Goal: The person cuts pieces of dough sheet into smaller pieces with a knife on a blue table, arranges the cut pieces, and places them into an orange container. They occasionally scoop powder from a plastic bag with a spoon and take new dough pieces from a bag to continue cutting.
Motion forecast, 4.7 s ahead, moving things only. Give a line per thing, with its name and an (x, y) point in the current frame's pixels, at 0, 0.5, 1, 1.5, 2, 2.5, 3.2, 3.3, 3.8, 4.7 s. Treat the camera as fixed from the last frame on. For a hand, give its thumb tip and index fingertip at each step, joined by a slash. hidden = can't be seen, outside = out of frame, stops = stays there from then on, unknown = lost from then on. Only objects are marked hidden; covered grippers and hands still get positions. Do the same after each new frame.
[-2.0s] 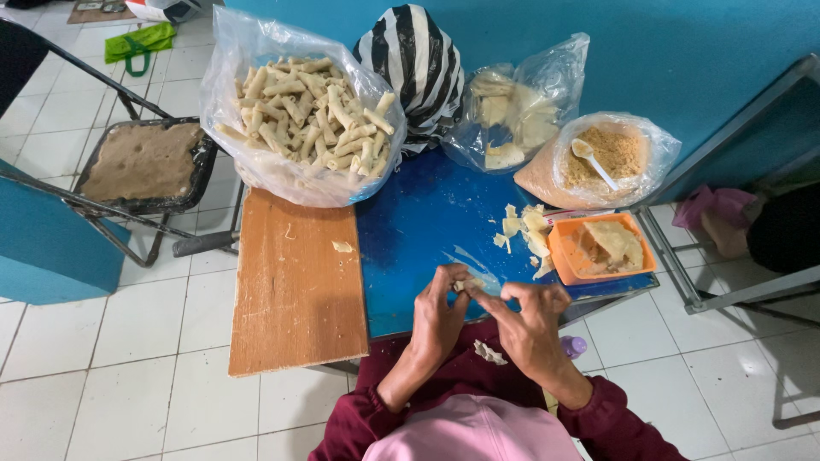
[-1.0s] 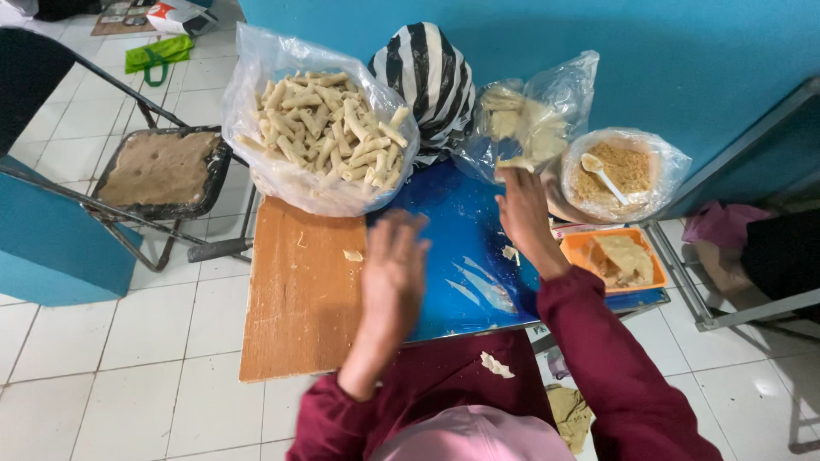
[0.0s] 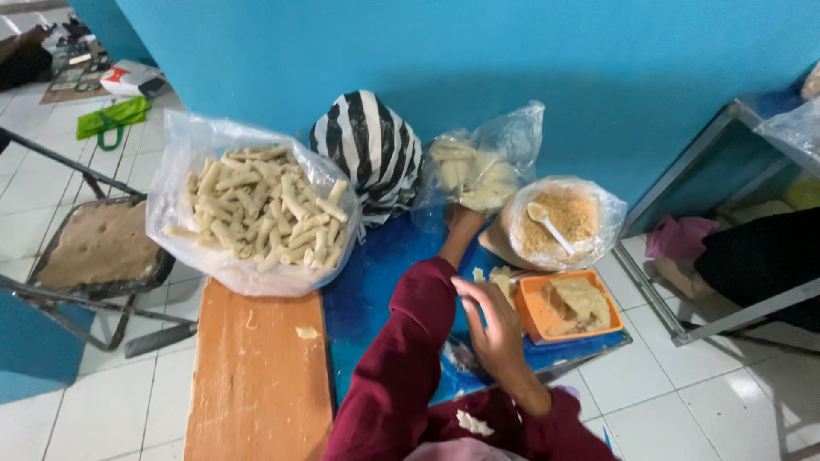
stack of dough sheets: (482, 199) (479, 202) (430, 258) (418, 300) (406, 327) (385, 336) (320, 364) (319, 365) (305, 367) (305, 367)
torn dough sheet: hidden hidden hidden (459, 240) (459, 240) (459, 240) (451, 240) (441, 252) (444, 330) (458, 337)
thin dough sheet: hidden hidden hidden hidden (424, 322) (413, 298) (416, 304) stops
left hand: (499, 176)/(493, 164) (481, 192)/(464, 188) (414, 254)/(413, 242) (404, 302)/(403, 286) (418, 326)/(401, 309) (382, 332)/(360, 313) (308, 349)/(286, 327) (309, 350)/(287, 327) (435, 325)/(436, 317) (453, 329)/(455, 321)
right hand: (465, 300)/(458, 281) (493, 310)/(488, 293) (442, 194)/(459, 169) (431, 324)/(434, 298) (437, 319)/(434, 319) (423, 311)/(419, 297) (457, 223)/(454, 216) (443, 233)/(443, 229) (456, 303)/(449, 310) (481, 253)/(479, 246)

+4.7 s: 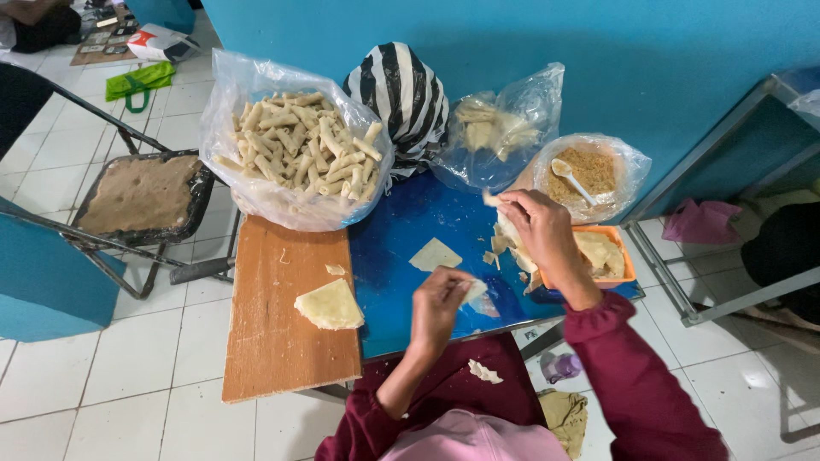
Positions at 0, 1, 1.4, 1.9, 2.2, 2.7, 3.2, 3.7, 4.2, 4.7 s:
stack of dough sheets: (329, 306) (329, 306) (329, 306) (342, 304) (402, 270) (403, 245) (398, 249) (414, 262) (490, 255) (440, 260)
torn dough sheet: (474, 291) (500, 262) hidden hidden hidden hidden hidden hidden hidden hidden
crumpled dough scrap: (484, 371) (482, 368) (481, 367) (506, 274) hidden hidden hidden hidden hidden hidden
thin dough sheet: (436, 255) (436, 255) (436, 255) (436, 255) (436, 255) (427, 260) (432, 253) (435, 243) (438, 234) (438, 234)
left hand: (469, 284)/(472, 277) (489, 287)/(506, 269) (339, 299)/(304, 278) (348, 304)/(326, 294) (401, 265)/(390, 261) (396, 253)/(383, 243) (393, 255)/(379, 248) (405, 261)/(403, 247) (412, 269)/(400, 250) (427, 266)/(436, 248)
right hand: (501, 212)/(500, 205) (472, 381)/(453, 356) (473, 371)/(471, 350) (526, 297)/(516, 276) (471, 267)/(463, 236) (441, 268)/(427, 243) (439, 242)/(436, 221) (427, 249)/(426, 213) (497, 267)/(500, 230) (457, 257)/(464, 225)

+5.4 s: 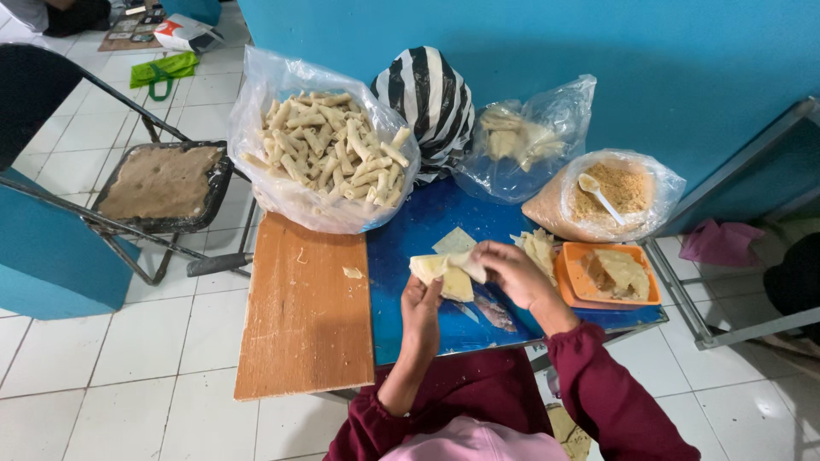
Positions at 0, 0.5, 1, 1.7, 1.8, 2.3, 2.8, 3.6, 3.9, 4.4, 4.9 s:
stack of dough sheets: (442, 277) (428, 273) (431, 274) (433, 280) (433, 281) (419, 276) (423, 276) stops
thin dough sheet: (464, 264) (453, 245) (453, 246) (458, 246) (458, 246) hidden hidden hidden hidden hidden hidden
thin dough sheet: hidden hidden hidden (439, 270) (450, 269) (455, 248) (457, 251) (459, 249) (459, 249) hidden hidden
thin dough sheet: hidden hidden hidden hidden hidden hidden hidden (440, 273) (447, 276) (460, 254) (461, 255)
left hand: (439, 272)/(442, 259) (409, 282)/(418, 262) (417, 283)/(421, 263) (438, 282)/(434, 265) (434, 282)/(436, 267) (410, 285)/(413, 270) (414, 288)/(416, 267) (441, 285)/(435, 270) (436, 284)/(434, 271) (421, 284)/(422, 275) (422, 285)/(424, 275)
right hand: (474, 249)/(467, 251) (464, 251)/(460, 246) (473, 257)/(463, 239) (451, 276)/(449, 275) (458, 265)/(453, 267) (468, 257)/(466, 251) (471, 274)/(472, 256) (452, 284)/(448, 284) (460, 279)/(459, 281) (471, 264)/(467, 257) (470, 285)/(464, 268)

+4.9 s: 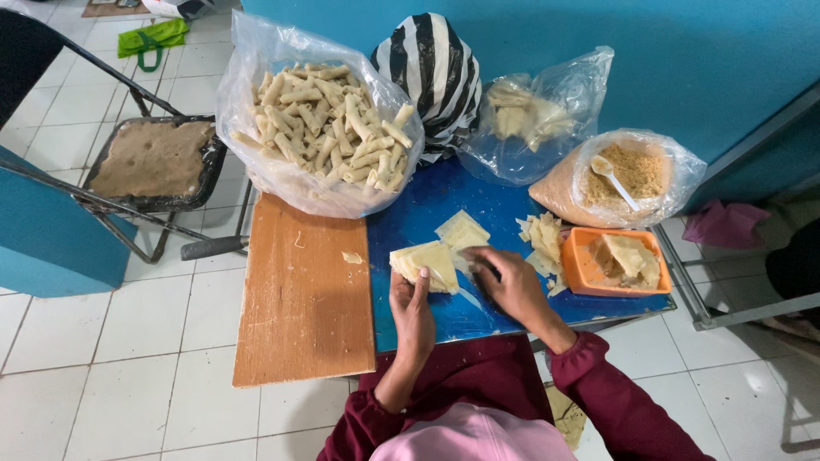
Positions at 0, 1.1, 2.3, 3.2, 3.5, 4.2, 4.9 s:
left hand: (424, 268)/(425, 259) (406, 268)/(417, 251) (398, 271)/(409, 252) (413, 267)/(421, 249) (418, 268)/(428, 250) (444, 268)/(434, 257) (461, 264)/(438, 254)
right hand: (472, 268)/(467, 251) (483, 251)/(474, 237) (477, 273)/(469, 251) (437, 277)/(440, 260) (450, 264)/(449, 258) (455, 262)/(452, 261) (471, 260)/(465, 248)

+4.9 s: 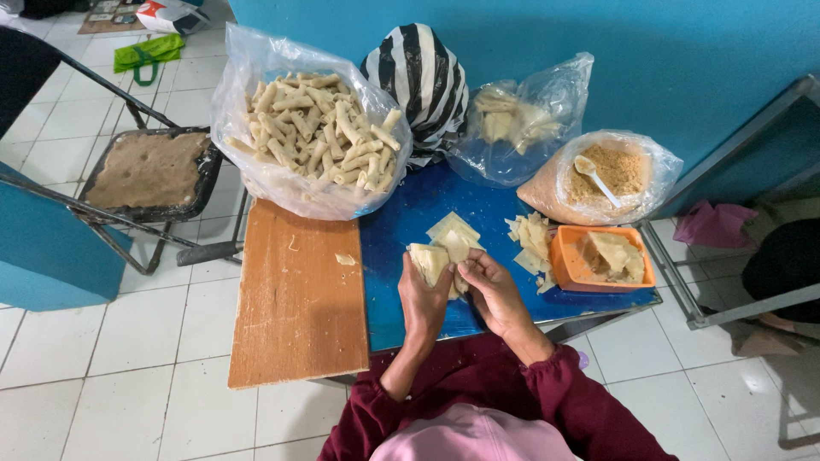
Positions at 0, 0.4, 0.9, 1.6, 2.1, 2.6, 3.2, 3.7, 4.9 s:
stack of dough sheets: (428, 264) (413, 272) (407, 266) (410, 265) (413, 265) (415, 265) (419, 267) (425, 277) (420, 273)
thin dough sheet: (455, 271) (464, 253) (461, 259) (458, 262) (459, 262) (461, 262) (462, 246) (462, 246) hidden
thin dough sheet: hidden hidden hidden hidden hidden hidden hidden (433, 266) (465, 267)
left hand: (454, 266)/(431, 256) (414, 268)/(407, 260) (387, 277)/(391, 252) (390, 275)/(392, 249) (397, 276)/(396, 248) (402, 273)/(401, 248) (413, 272)/(411, 249) (429, 273)/(417, 250) (418, 274)/(410, 253)
right hand: (463, 261)/(458, 251) (474, 243)/(473, 235) (468, 283)/(462, 272) (474, 266)/(474, 255) (474, 261)/(479, 255) (479, 260)/(484, 252) (432, 273)/(434, 264) (442, 271)/(441, 272) (469, 293)/(469, 278)

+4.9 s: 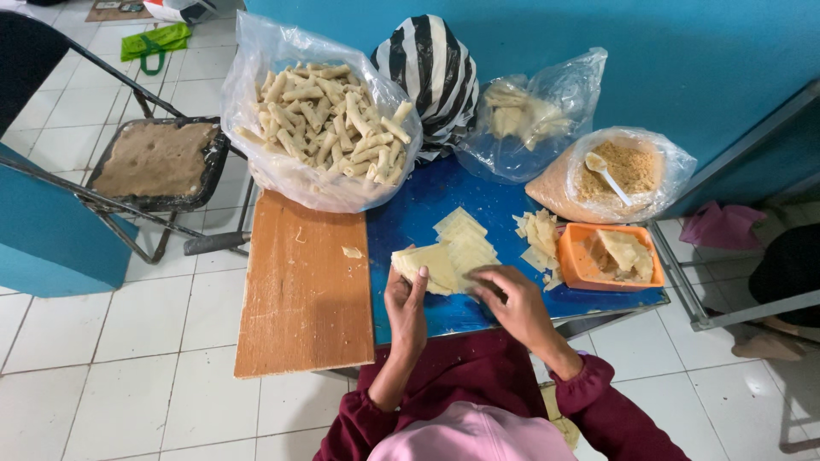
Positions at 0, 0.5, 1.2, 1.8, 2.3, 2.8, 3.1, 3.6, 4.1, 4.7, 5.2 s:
stack of dough sheets: (425, 268) (435, 279) (415, 261) (435, 263) (438, 272) (414, 269) (412, 266) (427, 272) (431, 286) (335, 294) (327, 296)
thin dough sheet: hidden (448, 262) (470, 271) hidden hidden hidden hidden hidden hidden hidden hidden
thin dough sheet: hidden hidden hidden hidden (448, 263) (492, 251) (473, 280) (473, 284) hidden hidden hidden
thin dough sheet: hidden hidden hidden hidden hidden hidden hidden hidden (473, 273) (469, 293) (473, 287)
left hand: (423, 268)/(415, 248) (435, 267)/(432, 253) (396, 273)/(397, 244) (432, 276)/(425, 245) (451, 276)/(433, 245) (415, 272)/(401, 247) (412, 269)/(398, 245) (429, 274)/(414, 249) (428, 279)/(423, 263) (327, 285)/(297, 261) (466, 317)/(471, 299)
right hand: (474, 289)/(474, 273) (459, 270)/(460, 267) (479, 297)/(474, 288) (445, 284)/(450, 269) (460, 277)/(455, 278) (503, 250)/(502, 247) (482, 299)/(476, 295) (473, 312)/(472, 291) (484, 264)/(481, 262) (480, 316)/(475, 310) (488, 316)/(490, 300)

